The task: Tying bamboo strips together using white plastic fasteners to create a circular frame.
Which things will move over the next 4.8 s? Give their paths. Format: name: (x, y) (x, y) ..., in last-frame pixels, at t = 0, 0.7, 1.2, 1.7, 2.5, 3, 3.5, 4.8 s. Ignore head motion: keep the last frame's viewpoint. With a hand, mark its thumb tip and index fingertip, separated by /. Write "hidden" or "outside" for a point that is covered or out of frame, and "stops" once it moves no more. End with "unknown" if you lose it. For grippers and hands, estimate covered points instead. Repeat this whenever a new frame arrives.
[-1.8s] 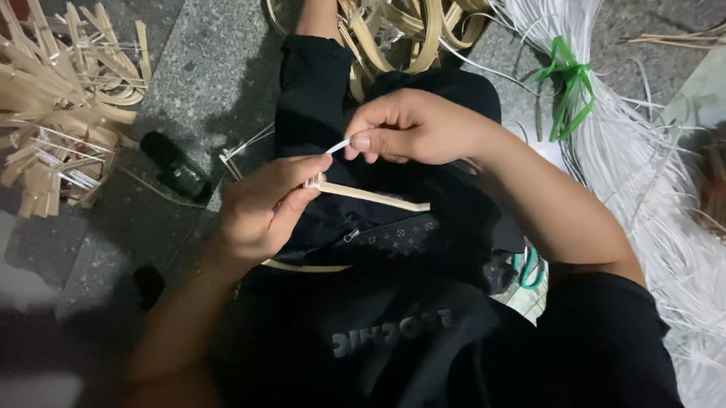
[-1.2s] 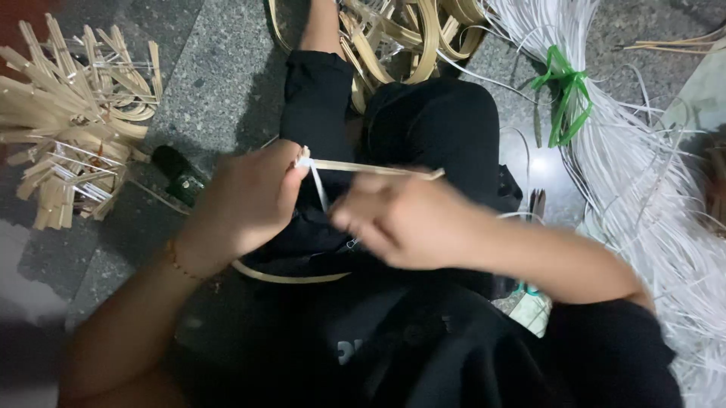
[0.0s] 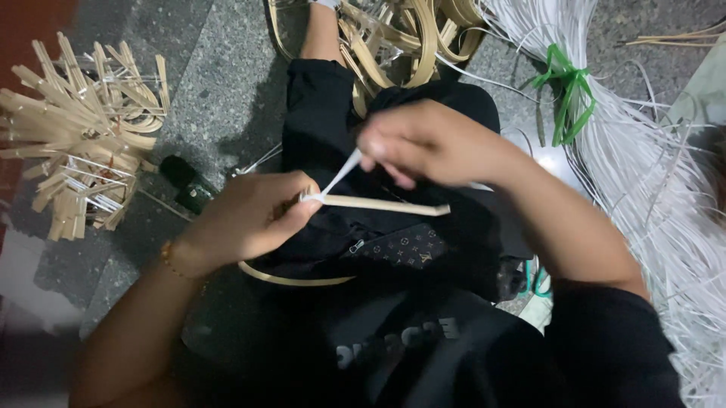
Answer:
bamboo strip frame: (357, 203) (363, 215) (359, 205) (352, 172) (363, 235) (356, 214) (363, 198) (361, 235)
white plastic strip: (341, 173) (345, 196) (344, 170) (329, 201) (340, 216) (345, 169) (343, 206) (433, 201)
left hand: (316, 204)/(311, 205) (326, 207)/(334, 205) (316, 200)/(313, 209) (326, 182)/(305, 180) (327, 225)/(314, 216) (329, 201)/(328, 195) (330, 190)/(320, 192) (333, 240)/(324, 230)
right hand: (368, 167)/(363, 177) (363, 185)/(358, 184) (362, 168)/(359, 186) (362, 230)/(355, 216) (353, 194)/(346, 205) (354, 163)/(355, 167) (346, 229)/(349, 232) (353, 207)/(350, 209)

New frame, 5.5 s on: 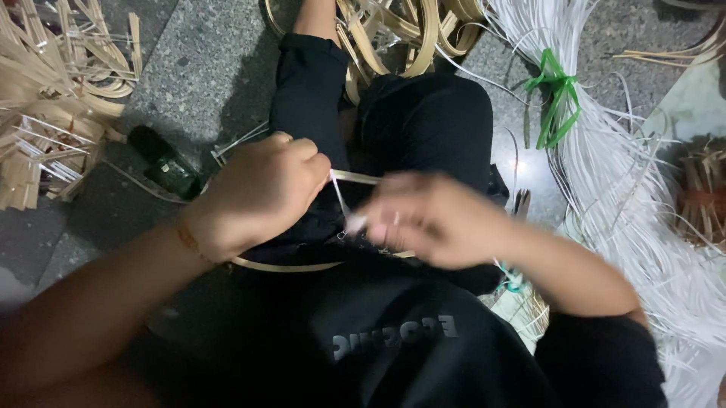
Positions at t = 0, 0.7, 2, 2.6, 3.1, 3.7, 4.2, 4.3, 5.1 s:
bamboo strip frame: (349, 177) (358, 201) (367, 201) (369, 223) (349, 183) (375, 257) (374, 264) (372, 258) (371, 218)
white plastic strip: (340, 197) (330, 192) (347, 220) (356, 172) (372, 193) (372, 237) (419, 230) (360, 226) (353, 210)
left hand: (323, 190)/(314, 188) (329, 202)/(321, 192) (337, 198)/(323, 200) (347, 224)/(328, 217) (336, 189)/(317, 194) (349, 252)/(333, 245) (345, 253)/(326, 250) (343, 254)/(330, 250) (349, 210)/(333, 209)
right hand: (371, 223)/(355, 223) (354, 204)/(347, 202) (358, 244)/(355, 246) (371, 164)/(370, 175) (377, 204)/(367, 210) (379, 227)/(389, 238) (373, 247)/(369, 263) (380, 221)/(376, 230) (371, 216)/(360, 222)

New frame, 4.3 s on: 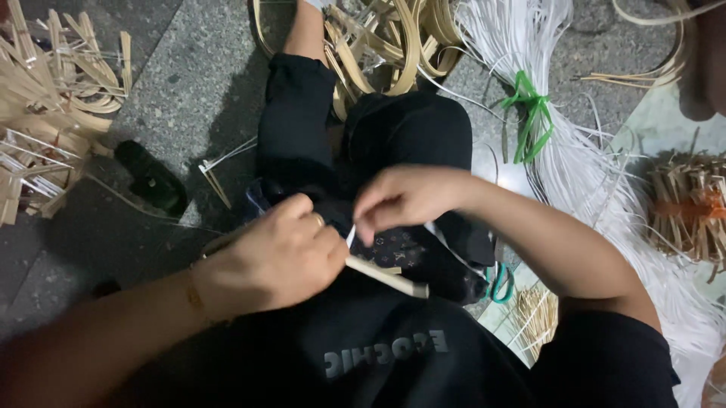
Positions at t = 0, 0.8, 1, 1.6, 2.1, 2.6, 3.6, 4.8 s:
bamboo strip frame: (363, 266) (362, 226) (341, 191) (356, 230) (359, 234) (368, 259) (347, 201) (368, 258)
white plastic strip: (351, 236) (343, 220) (363, 213) (347, 205) (411, 178) (358, 250) (339, 226) (358, 253)
left hand: (335, 263)/(321, 259) (340, 219)/(324, 218) (323, 203)/(308, 206) (337, 222)/(332, 218) (343, 235)/(334, 225) (352, 256)/(337, 247) (332, 213)/(318, 213) (355, 259)/(344, 247)
right hand: (370, 230)/(367, 239) (361, 226)/(350, 232) (370, 220)/(360, 230) (365, 203)/(358, 209) (510, 134)/(498, 130) (375, 236)/(374, 244) (372, 246)/(359, 259) (374, 235)/(364, 239)

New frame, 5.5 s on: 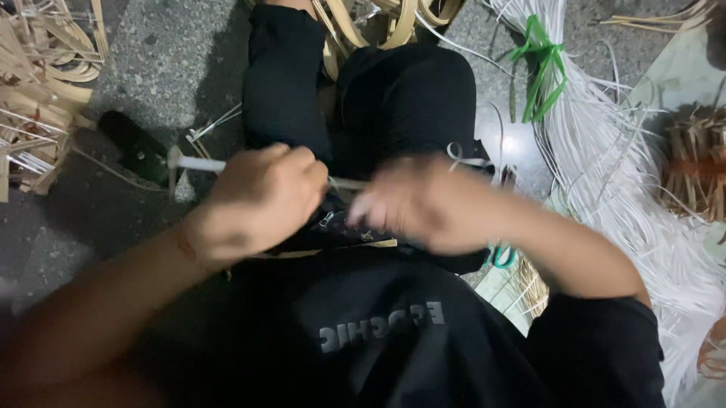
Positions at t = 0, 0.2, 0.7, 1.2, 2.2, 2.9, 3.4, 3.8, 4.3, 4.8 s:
bamboo strip frame: (338, 182) (353, 212) (339, 204) (353, 245) (336, 207) (339, 221) (217, 173) (213, 171) (211, 168) (217, 174)
white plastic strip: (360, 206) (345, 208) (351, 178) (350, 238) (346, 185) (360, 176) (341, 211) (339, 226) (343, 198) (351, 201)
left hand: (325, 203)/(312, 198) (338, 209)/(331, 206) (328, 213)/(317, 211) (345, 249)/(326, 242) (330, 208)/(316, 206) (338, 235)/(330, 222) (324, 216)/(318, 210) (331, 205)/(319, 203) (335, 202)/(333, 196) (344, 221)/(325, 216)
right hand: (372, 204)/(361, 206) (361, 202)/(354, 204) (367, 190)/(363, 201) (365, 226)/(366, 238) (372, 194)/(364, 200) (378, 157)/(366, 151) (365, 239)/(366, 248) (363, 253)/(349, 260) (362, 216)/(354, 221) (365, 187)/(362, 196)

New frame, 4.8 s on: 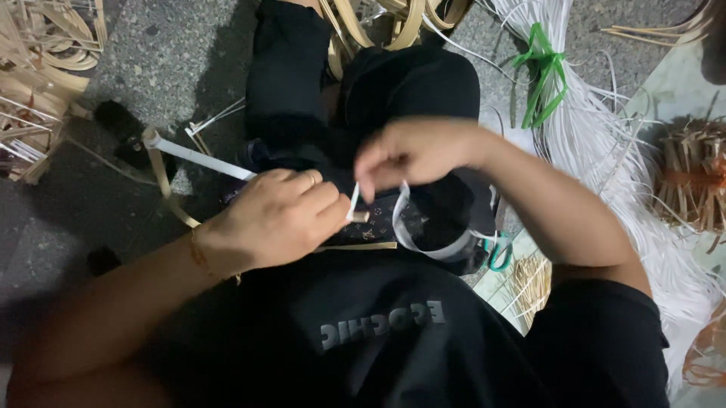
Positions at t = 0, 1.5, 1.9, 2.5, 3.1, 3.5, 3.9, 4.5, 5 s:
bamboo strip frame: (221, 167) (211, 200) (217, 203) (225, 223) (262, 229) (180, 186) (266, 255) (192, 207) (194, 200)
white plastic strip: (355, 198) (284, 131) (280, 133) (267, 149) (337, 168) (371, 191) (312, 125) (329, 122) (320, 180)
left hand: (348, 218)/(330, 212) (323, 148)/(337, 133) (329, 147)/(337, 136) (294, 175)/(304, 187) (347, 164)/(346, 163) (354, 228)/(357, 220) (339, 164)/(343, 168) (357, 160)/(340, 161) (342, 173)/(341, 161)
right hand: (370, 184)/(367, 194) (343, 174)/(332, 132) (338, 172)/(330, 127) (316, 191)/(310, 186) (337, 93)/(340, 118) (370, 190)/(372, 189) (431, 76)/(460, 17) (334, 138)/(335, 129) (344, 212)/(341, 202)

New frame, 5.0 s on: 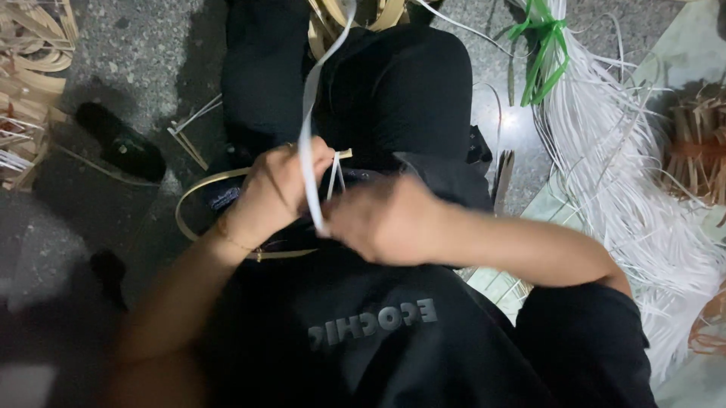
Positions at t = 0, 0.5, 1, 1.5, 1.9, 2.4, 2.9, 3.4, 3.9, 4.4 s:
white plastic strip: (310, 181) (309, 178) (396, 87) (382, 192) (402, 134) (362, 102) (426, 205) (345, 138) (356, 93) (352, 123)
left hand: (333, 172)/(331, 159) (337, 165)/(333, 160) (348, 169)/(354, 161) (332, 140)/(339, 133) (343, 175)/(355, 164) (347, 179)/(354, 169) (347, 170)/(340, 161) (348, 181)/(342, 180) (336, 158)/(332, 156) (335, 151)/(330, 147)
right hand: (336, 213)/(333, 204) (364, 193)/(355, 191) (477, 10)/(470, 18) (433, 234)/(435, 255) (368, 154)/(367, 182) (347, 136)/(358, 144) (384, 205)/(378, 185) (347, 135)/(342, 151) (389, 89)/(381, 77) (363, 81)/(367, 88)

